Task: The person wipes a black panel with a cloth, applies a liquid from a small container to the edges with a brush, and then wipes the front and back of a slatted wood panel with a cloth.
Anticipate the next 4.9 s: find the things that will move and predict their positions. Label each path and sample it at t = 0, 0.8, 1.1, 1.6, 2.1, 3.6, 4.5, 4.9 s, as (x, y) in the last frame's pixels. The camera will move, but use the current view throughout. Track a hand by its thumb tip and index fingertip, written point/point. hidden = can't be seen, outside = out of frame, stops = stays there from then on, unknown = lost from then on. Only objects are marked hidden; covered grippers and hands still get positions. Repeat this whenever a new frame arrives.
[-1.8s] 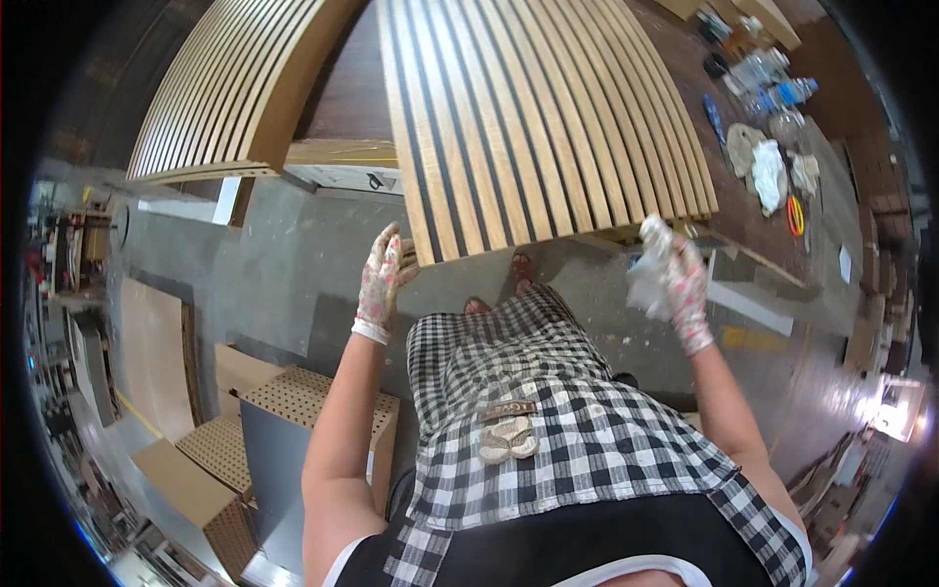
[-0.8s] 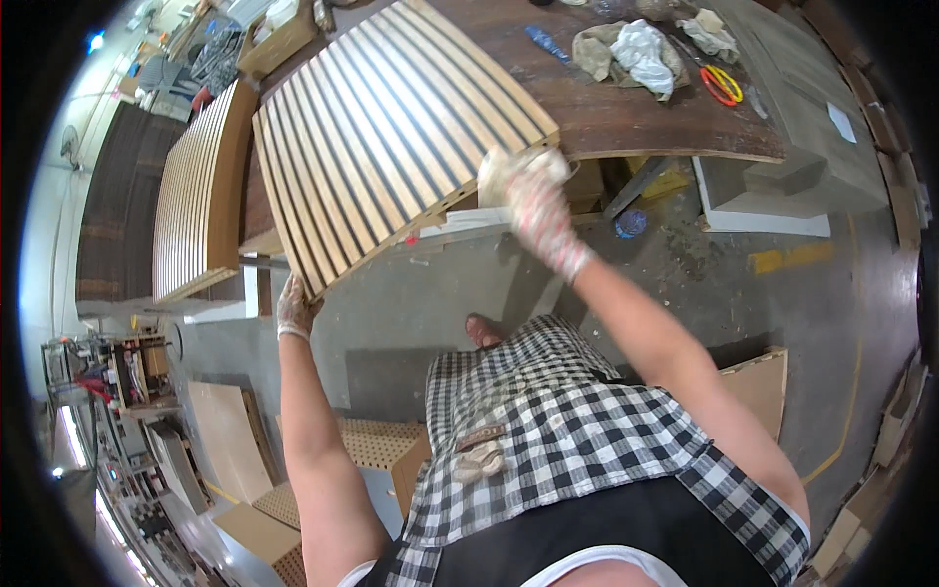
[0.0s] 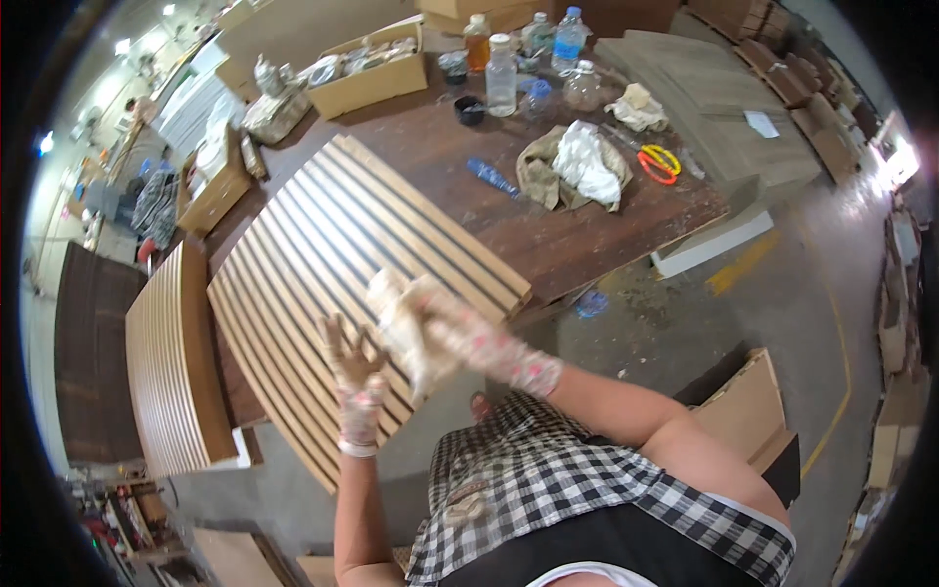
stained white wiping cloth: (406, 326) (363, 350) (352, 330) (351, 307) (356, 304) (344, 297) (417, 523) (411, 536)
beige sanding sponge: (637, 100) (637, 100) (614, 94) (352, 130) (342, 132) (536, 307) (311, 378) (301, 488)
left hand: (368, 368)/(345, 322) (355, 349)/(339, 320) (339, 321)/(325, 304) (339, 304)/(328, 294) (347, 303)/(334, 293) (326, 291)/(315, 279) (414, 518)/(411, 506) (402, 530)/(401, 518)
right hand: (424, 328)/(412, 303) (641, 113)/(657, 94) (608, 101)/(620, 80) (350, 136)/(352, 117) (345, 140)/(341, 123) (556, 313)/(521, 292) (326, 384)/(299, 356) (318, 487)/(298, 483)

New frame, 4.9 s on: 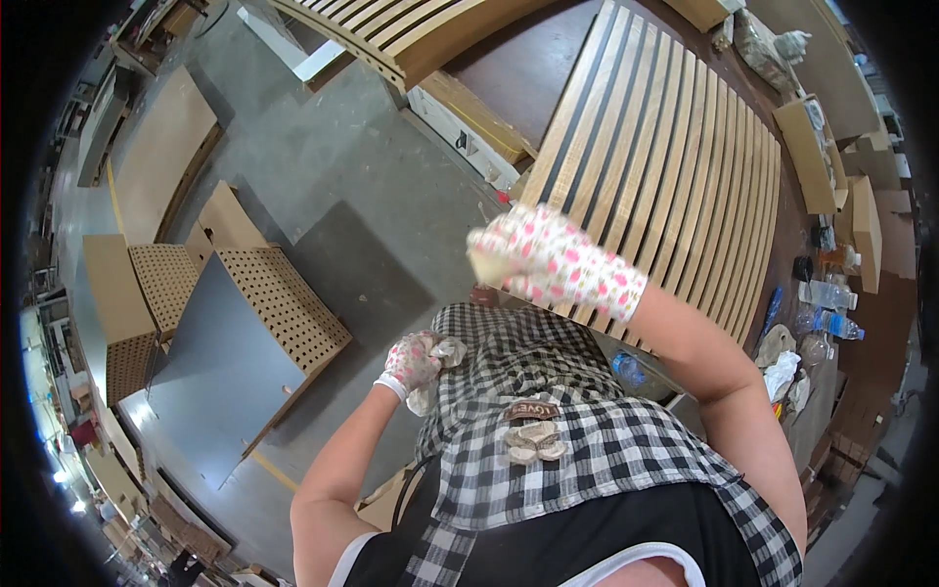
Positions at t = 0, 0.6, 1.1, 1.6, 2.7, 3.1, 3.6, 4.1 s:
stained white wiping cloth: (436, 367) (435, 347) (434, 348) (390, 270) (690, 254) (685, 253) (701, 258) (744, 242)
beige sanding sponge: (490, 261) (544, 114) (615, 6) (539, 118) (802, 398) stops
blue-handled scraper: (773, 310) (773, 310) (773, 310) (773, 310) (773, 310) (773, 310) (761, 298) (825, 253)
left hand: (440, 356)/(444, 341) (439, 341)/(442, 324) (441, 343)/(434, 329) (382, 256)/(382, 242) (690, 256)/(695, 248) (686, 252)/(690, 243) (703, 263)/(705, 253) (737, 247)/(750, 236)
right hand: (508, 285)/(487, 249) (549, 153)/(531, 120) (616, 21)/outside (554, 120)/(545, 109) (799, 394)/(807, 404) (788, 388)/(794, 389) (752, 311)/(769, 298) (819, 237)/(819, 240)

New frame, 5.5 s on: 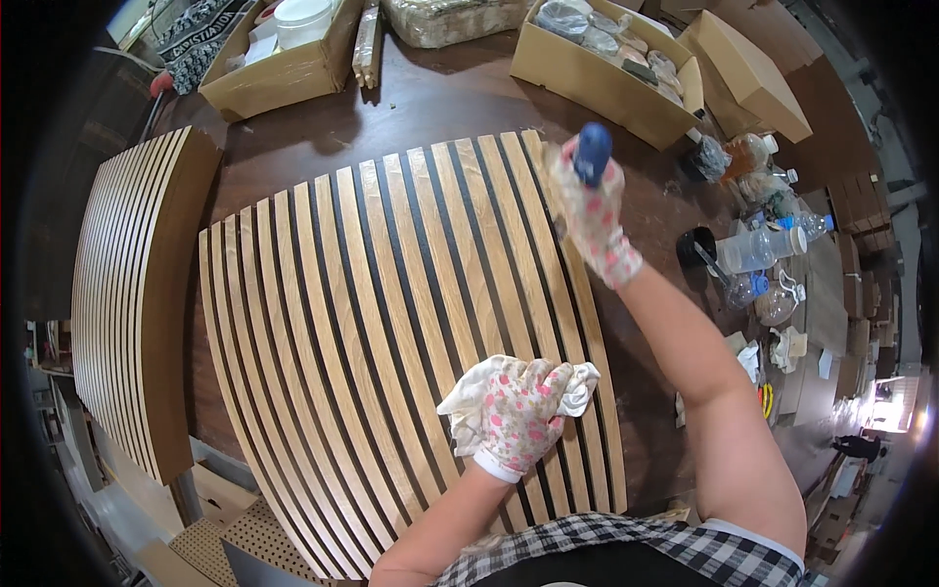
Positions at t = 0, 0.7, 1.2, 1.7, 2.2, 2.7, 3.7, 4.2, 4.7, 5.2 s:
stained white wiping cloth: (506, 389) (522, 393) (525, 396) (528, 394) (524, 394) (522, 393) (513, 394) (528, 390) stops
blue-handled scraper: (585, 169) (594, 117) (584, 98) (577, 89) (594, 118) (591, 168) (601, 256) (604, 153) (608, 212) (597, 157)
left hand: (552, 412)/(566, 368) (567, 415)/(580, 375) (568, 421)/(578, 379) (569, 419)/(582, 378) (569, 419)/(581, 375) (569, 417)/(580, 374) (561, 415)/(572, 369) (572, 407)/(587, 367) stops
right hand: (543, 151)/(556, 165) (570, 98)/(573, 102) (558, 80)/(561, 87) (536, 79)/(549, 87) (566, 114)/(574, 116) (550, 139)/(560, 147) (561, 216)/(568, 224) (565, 146)/(578, 146) (560, 183)/(566, 180) (558, 153)/(569, 167)

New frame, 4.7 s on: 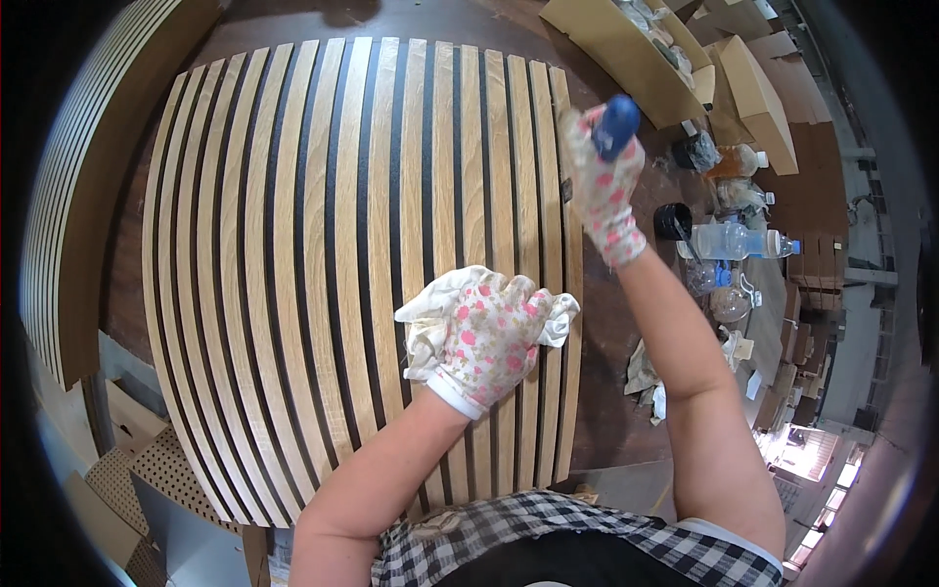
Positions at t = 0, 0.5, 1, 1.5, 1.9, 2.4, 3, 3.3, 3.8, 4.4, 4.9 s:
blue-handled scraper: (606, 139) (606, 87) (694, 226) (643, 186) (616, 128) (606, 113) (605, 150) (618, 219) (610, 126) (622, 83) (580, 41)
right hand: (563, 103)/(568, 103) (569, 76)/(575, 92) (662, 203)/(667, 198) (602, 155)/(609, 162) (571, 103)/(585, 121) (562, 85)/(573, 101) (569, 112)/(578, 122) (597, 173)/(598, 179) (569, 118)/(579, 129) (580, 71)/(590, 82) (546, 24)/(558, 38)

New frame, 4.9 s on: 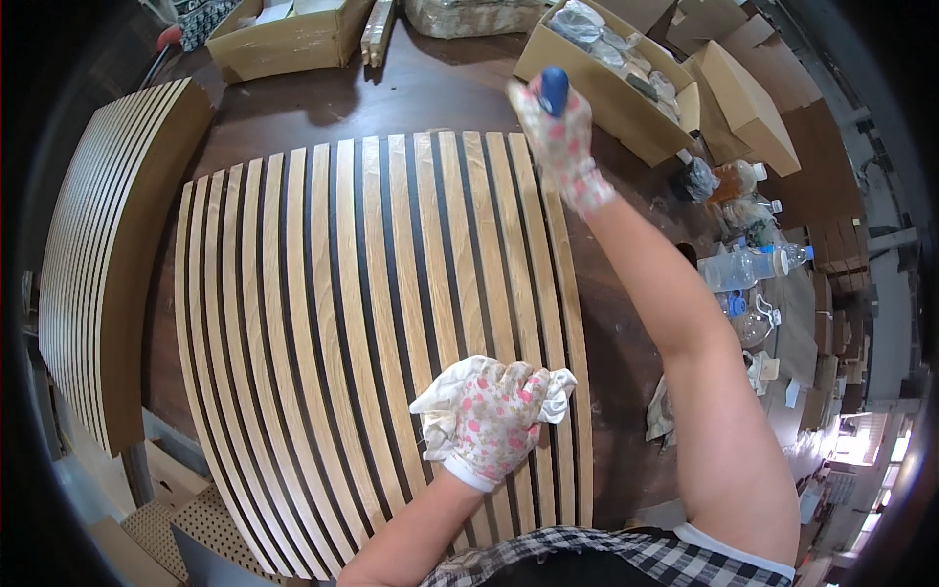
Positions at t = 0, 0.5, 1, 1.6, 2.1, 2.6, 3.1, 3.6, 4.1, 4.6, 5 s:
stained white wiping cloth: (478, 396) (478, 396) (524, 317) (574, 442) (561, 519) (427, 398) (434, 393) (493, 402) (489, 526) (381, 497) (388, 493)
blue-handled scraper: (552, 103) (587, 146) (705, 394) (690, 409) (703, 433) (649, 389) (635, 501) (678, 530) (650, 553) (588, 538) (585, 547)
left hand: (530, 418)/(541, 372) (526, 417)/(539, 377) (516, 319)/(519, 290) (543, 418)/(570, 383) (537, 483)/(556, 452) (404, 405)/(389, 372) (401, 400)/(398, 368) (516, 431)/(542, 412) (477, 548)/(502, 538) (363, 513)/(367, 485) (375, 510)/(377, 488)
right hand: (514, 92)/(529, 104) (542, 137)/(556, 148) (693, 382)/(690, 386) (674, 400)/(675, 405) (689, 420)/(693, 418) (624, 370)/(631, 370) (602, 490)/(607, 484) (664, 519)/(670, 519) (638, 546)/(644, 532) (612, 511)/(573, 509) (551, 535)/(562, 533)

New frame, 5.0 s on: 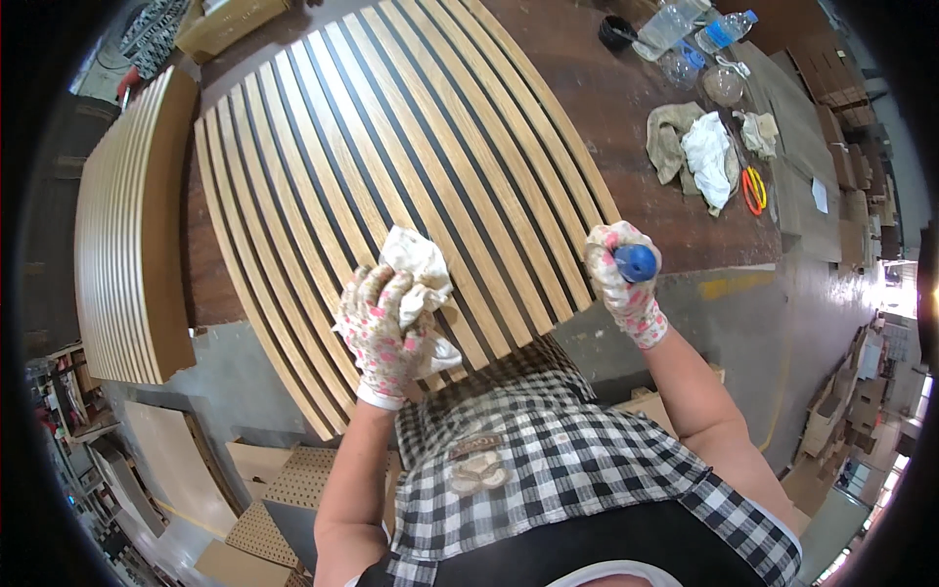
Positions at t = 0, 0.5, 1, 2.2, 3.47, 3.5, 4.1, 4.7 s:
slatted wood panel with black grooves: (399, 191) (399, 191) (399, 191) (399, 191) (418, 171) (420, 173) (423, 161) (419, 161)
stained white wiping cloth: (418, 286) (416, 299) (417, 309) (483, 424) (349, 411) (350, 412) (356, 440) (370, 448)
blue-handled scraper: (629, 266) (506, 72) outside (663, 285) (672, 239) (670, 236) (691, 233) (699, 232)
left hand: (413, 317)/(405, 280) (419, 328)/(404, 297) (423, 335)/(406, 310) (482, 428)/(486, 404) (304, 384)/(304, 362) (303, 386)/(303, 364) (303, 418)/(304, 394) (316, 421)/(325, 402)
right hand: (585, 257)/(598, 255) (476, 60)/(486, 71) outside (638, 272)/(646, 276) (659, 224)/(653, 225) (658, 222)/(652, 223) (679, 215)/(673, 212) (686, 216)/(686, 225)

